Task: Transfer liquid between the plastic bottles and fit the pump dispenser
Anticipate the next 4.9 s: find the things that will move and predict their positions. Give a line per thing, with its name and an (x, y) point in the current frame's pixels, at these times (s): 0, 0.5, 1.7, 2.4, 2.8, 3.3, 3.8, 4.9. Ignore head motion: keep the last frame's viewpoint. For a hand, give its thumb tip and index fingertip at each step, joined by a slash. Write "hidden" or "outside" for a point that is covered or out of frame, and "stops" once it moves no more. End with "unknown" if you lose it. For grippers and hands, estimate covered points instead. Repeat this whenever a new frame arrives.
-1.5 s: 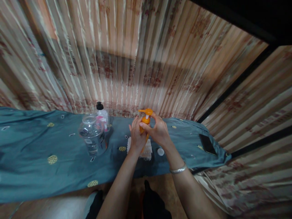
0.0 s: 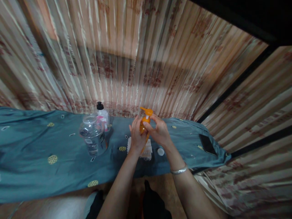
orange plastic soap bottle: (144, 133) (144, 133) (144, 133) (144, 131) (144, 132) (137, 132) (132, 136) (129, 132)
orange pump dispenser: (148, 114) (148, 114) (148, 114) (147, 114) (149, 113) (137, 111) (121, 111) (132, 112)
white cloth: (141, 150) (141, 150) (141, 150) (141, 150) (141, 150) (141, 150) (142, 150) (138, 128)
left hand: (147, 125)/(144, 119) (147, 125)/(144, 119) (146, 125)/(144, 119) (147, 125)/(144, 119) (150, 136)/(134, 122) (143, 138)/(132, 127) (133, 132)/(126, 129) (132, 133)/(129, 126)
right hand: (143, 122)/(145, 119) (143, 123)/(144, 120) (142, 123)/(145, 120) (141, 122)/(145, 118) (150, 126)/(150, 123) (148, 137)/(149, 131) (145, 143)/(143, 142) (136, 134)/(134, 123)

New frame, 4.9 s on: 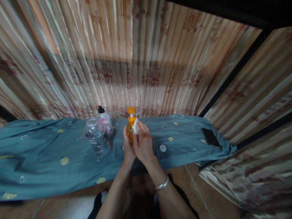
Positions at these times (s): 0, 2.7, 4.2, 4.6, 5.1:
orange plastic soap bottle: (130, 131) (137, 129) (141, 132) (139, 131) (138, 130)
orange pump dispenser: (131, 113) (142, 111) stops
white cloth: (136, 127) (143, 127) (151, 129) (146, 127) (146, 128)
right hand: (136, 132)/(134, 123) (142, 132)/(143, 123) (144, 130)/(146, 129) (145, 133)/(145, 121) (144, 137)/(146, 125)

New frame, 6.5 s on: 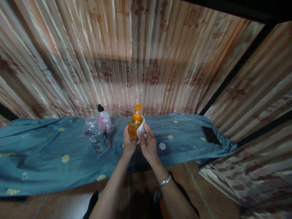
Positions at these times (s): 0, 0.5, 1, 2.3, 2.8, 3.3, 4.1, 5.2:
orange pump dispenser: (138, 109) (136, 109) (140, 107) (140, 107) (137, 110) (130, 108) (115, 103) (121, 105)
white cloth: (141, 130) (140, 128) (143, 128) (145, 131) (147, 131) (145, 135) (140, 146) (148, 143)
left hand: (135, 130)/(131, 126) (136, 136)/(131, 129) (139, 138)/(135, 130) (136, 124)/(135, 122) (134, 131)/(131, 126) unknown
right hand: (141, 134)/(142, 124) (138, 134)/(142, 121) (139, 132)/(145, 121) (143, 138)/(146, 125) (140, 138)/(144, 125) (140, 142)/(140, 129) (141, 135)/(136, 135) (148, 136)/(147, 139)

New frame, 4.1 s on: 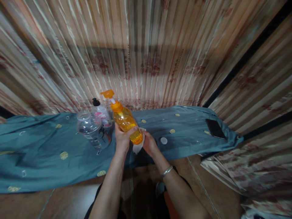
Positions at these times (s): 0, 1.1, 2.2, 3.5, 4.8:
orange plastic soap bottle: (128, 123) (129, 122) (135, 123) (132, 120) (161, 107)
orange pump dispenser: (110, 96) (119, 98) (133, 101) (126, 98) (166, 88)
white cloth: (139, 143) (148, 139) stops
left hand: (137, 126)/(125, 121) (137, 123)/(124, 118) (143, 127)/(127, 118) (124, 117)/(125, 115) (157, 107)/(156, 105)
right hand: (141, 130)/(136, 130) (149, 131)/(148, 133) (146, 135)/(149, 124) (129, 130)/(135, 121) (159, 112)/(157, 108)

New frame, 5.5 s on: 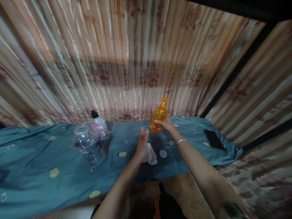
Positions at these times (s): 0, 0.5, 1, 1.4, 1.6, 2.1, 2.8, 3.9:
white cloth: (150, 155) (150, 155) (150, 155) (150, 155) (150, 155) (150, 155) (148, 153) (147, 137)
left hand: (147, 130)/(145, 127) (136, 142)/(134, 139) (129, 147)/(128, 143) (127, 148)/(126, 144) (129, 150)/(126, 145) (95, 161)/(83, 152) (105, 171)/(98, 161) (120, 166)/(112, 155)

